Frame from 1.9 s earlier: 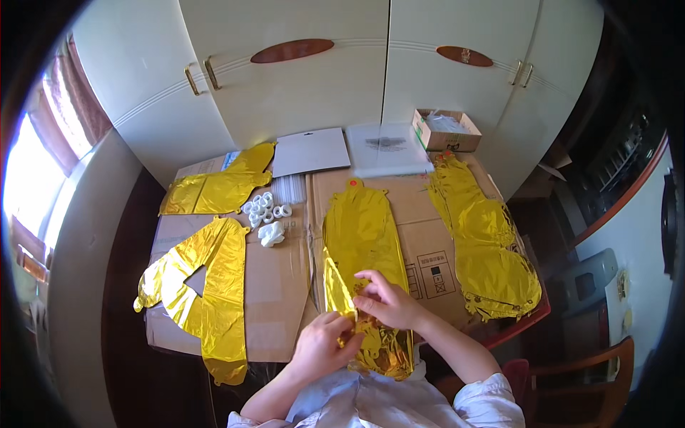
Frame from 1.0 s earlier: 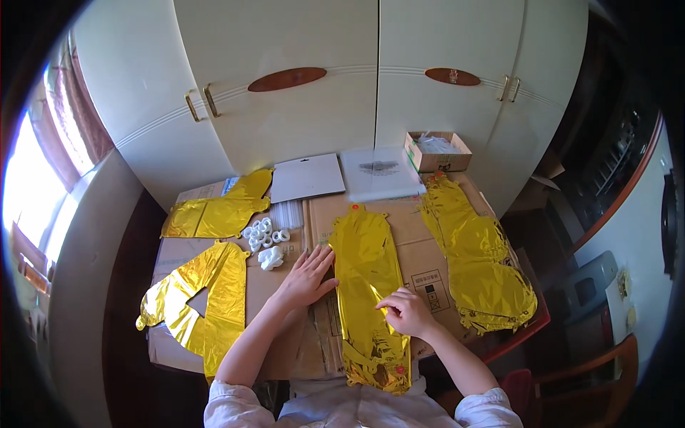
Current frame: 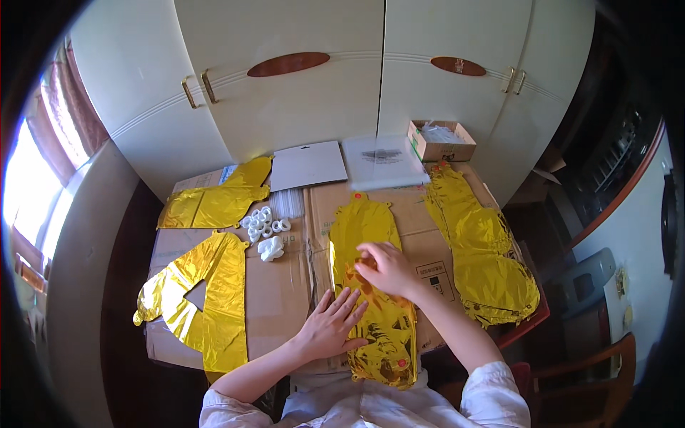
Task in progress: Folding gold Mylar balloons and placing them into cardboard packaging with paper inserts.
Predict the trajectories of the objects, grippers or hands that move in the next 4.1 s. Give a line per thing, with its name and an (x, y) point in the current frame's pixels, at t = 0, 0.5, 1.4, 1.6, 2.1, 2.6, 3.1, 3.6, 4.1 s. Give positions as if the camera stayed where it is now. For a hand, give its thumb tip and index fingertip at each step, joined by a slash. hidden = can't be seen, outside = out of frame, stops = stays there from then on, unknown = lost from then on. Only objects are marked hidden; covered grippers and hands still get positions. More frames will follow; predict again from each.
left hand: (367, 341)/(365, 301) (369, 343)/(370, 306) (343, 296)/(338, 262) (342, 290)/(341, 258) (343, 278)/(345, 251) (344, 273)/(340, 241) (345, 271)/(344, 240) unknown
right hand: (357, 264)/(361, 251) (333, 243)/(341, 242) (388, 326)/(377, 313) (387, 326)/(378, 314) (387, 328)/(381, 318) (387, 328)/(383, 319) (387, 329)/(384, 321) (388, 329)/(385, 322) (353, 301)/(343, 282)

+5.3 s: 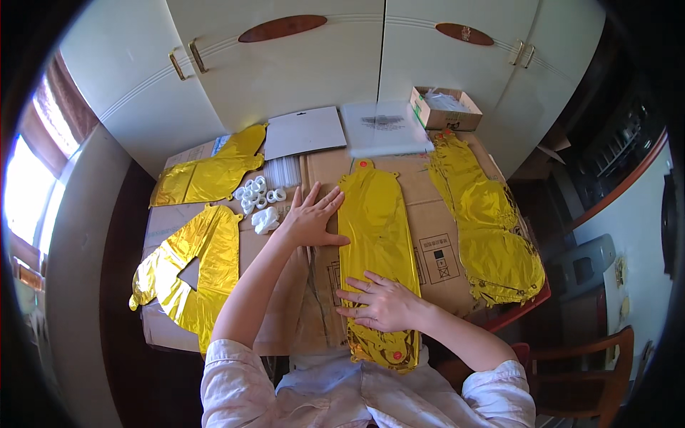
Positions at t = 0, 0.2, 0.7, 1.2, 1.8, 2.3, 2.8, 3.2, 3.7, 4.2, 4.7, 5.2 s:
left hand: (346, 244)/(339, 192) (346, 253)/(338, 192) (348, 211)/(337, 177) (339, 247)/(329, 211) unknown
right hand: (357, 323)/(339, 311) (356, 324)/(338, 314) (358, 327)/(340, 319) (378, 314)/(358, 294) (384, 299)/(372, 282) (385, 297)/(373, 282) (384, 299)/(373, 284) (373, 299)/(365, 281) (370, 323)/(353, 311) (370, 327)/(354, 317) (371, 326)/(354, 318) (371, 324)/(354, 309)

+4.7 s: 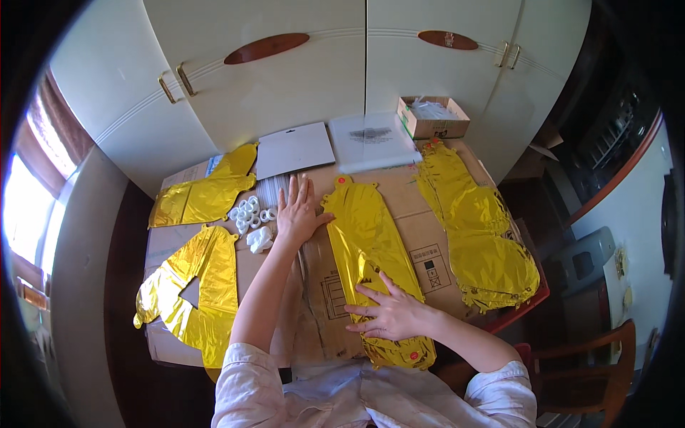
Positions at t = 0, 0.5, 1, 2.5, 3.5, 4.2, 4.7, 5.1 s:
stack of gold foil letter balloons: (372, 267) (371, 263) (371, 265) (385, 301) (385, 301) (380, 304) (382, 300) (370, 254)
cardboard insert with white back and FALL print: (294, 150) (294, 150) (300, 147) (376, 257) (371, 250) stops
left hand: (332, 215)/(308, 180) (307, 184)/(303, 153) (295, 177)/(300, 161) (358, 296)/(362, 286) (371, 282)/(388, 263) unknown
right hand: (366, 337)/(350, 329) (366, 335)/(349, 321) (374, 335)/(368, 314) (436, 243)/(436, 226) (425, 292)/(409, 275) (426, 336)/(406, 330) (412, 288)/(405, 286) (380, 238)/(392, 239)

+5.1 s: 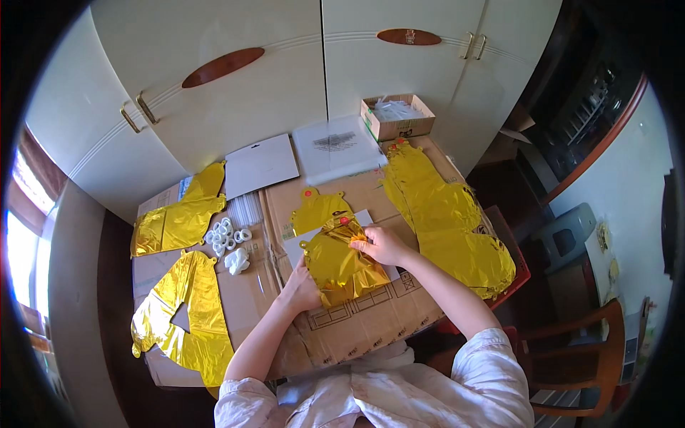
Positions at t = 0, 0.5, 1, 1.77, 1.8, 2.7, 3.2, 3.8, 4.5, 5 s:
stack of gold foil letter balloons: (342, 262) (339, 264) (338, 262) (339, 255) (338, 255) (339, 252) (339, 251) (334, 247) (330, 246) (329, 244)
left hand: (340, 287)/(344, 263) (325, 284)/(329, 265) (381, 342)/(383, 309) (376, 327)/(375, 286) (376, 328)/(375, 286) (377, 329)/(372, 285) (378, 329)/(373, 284) (377, 329)/(364, 296) (377, 329)/(368, 286) (369, 311)/(354, 267)
right hand: (351, 246)/(363, 245) (347, 247)/(360, 242) (350, 244)/(361, 239) (354, 255)/(355, 215) (358, 261)/(357, 217) (363, 259)/(362, 221) (347, 226)/(354, 192) (336, 301)/(323, 293) (341, 272)/(328, 250) (344, 266)/(334, 240)

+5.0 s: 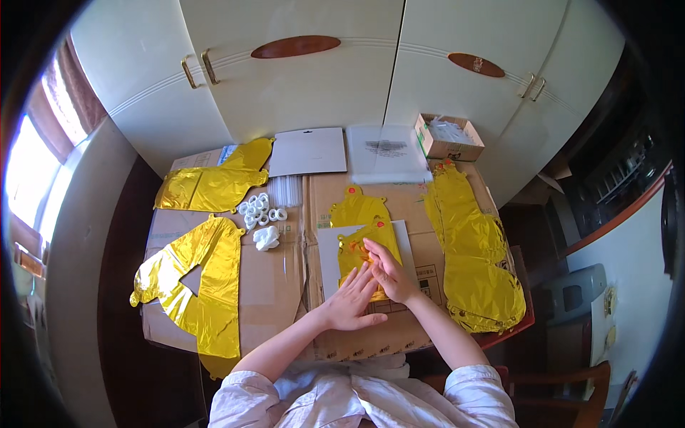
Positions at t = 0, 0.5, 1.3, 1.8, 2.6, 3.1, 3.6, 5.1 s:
stack of gold foil letter balloons: (364, 243) (364, 241) (365, 289) (365, 294) (368, 288) (366, 281) (366, 281) (364, 266)
cardboard insert with white back and FALL print: (367, 263) (367, 263) (363, 300) (412, 239) (456, 230) (361, 342) (365, 349) (363, 325)
left hand: (385, 317)/(380, 271) (378, 288)/(368, 254) (382, 355)/(382, 314) (379, 362)/(382, 321) (381, 361)/(378, 318) (314, 337)/(306, 301) (329, 357)/(330, 332) (371, 352)/(371, 319)
right hand: (373, 268)/(368, 241) (373, 264)/(370, 237) (402, 280)/(407, 259) (456, 235)/(457, 233) (501, 243)/(501, 238) (414, 377)/(411, 376) (412, 377)/(403, 372) (385, 296)/(389, 270)

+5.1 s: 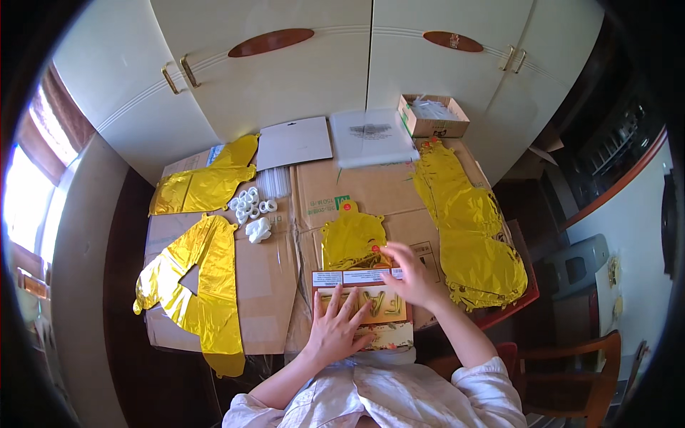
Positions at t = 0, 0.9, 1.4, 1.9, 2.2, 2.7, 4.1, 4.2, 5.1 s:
stack of gold foil letter balloons: (354, 246) (351, 244) (351, 246) (352, 241) (352, 256) (357, 294) (370, 293) (369, 294) (358, 293)
right hand: (382, 277)/(383, 251) (373, 257)/(377, 236) (373, 256)/(378, 243) (372, 250)/(375, 244) (376, 255)/(373, 249) (384, 277)/(381, 276) (390, 281)/(377, 267) (375, 279)/(371, 256) (369, 295)/(377, 258)

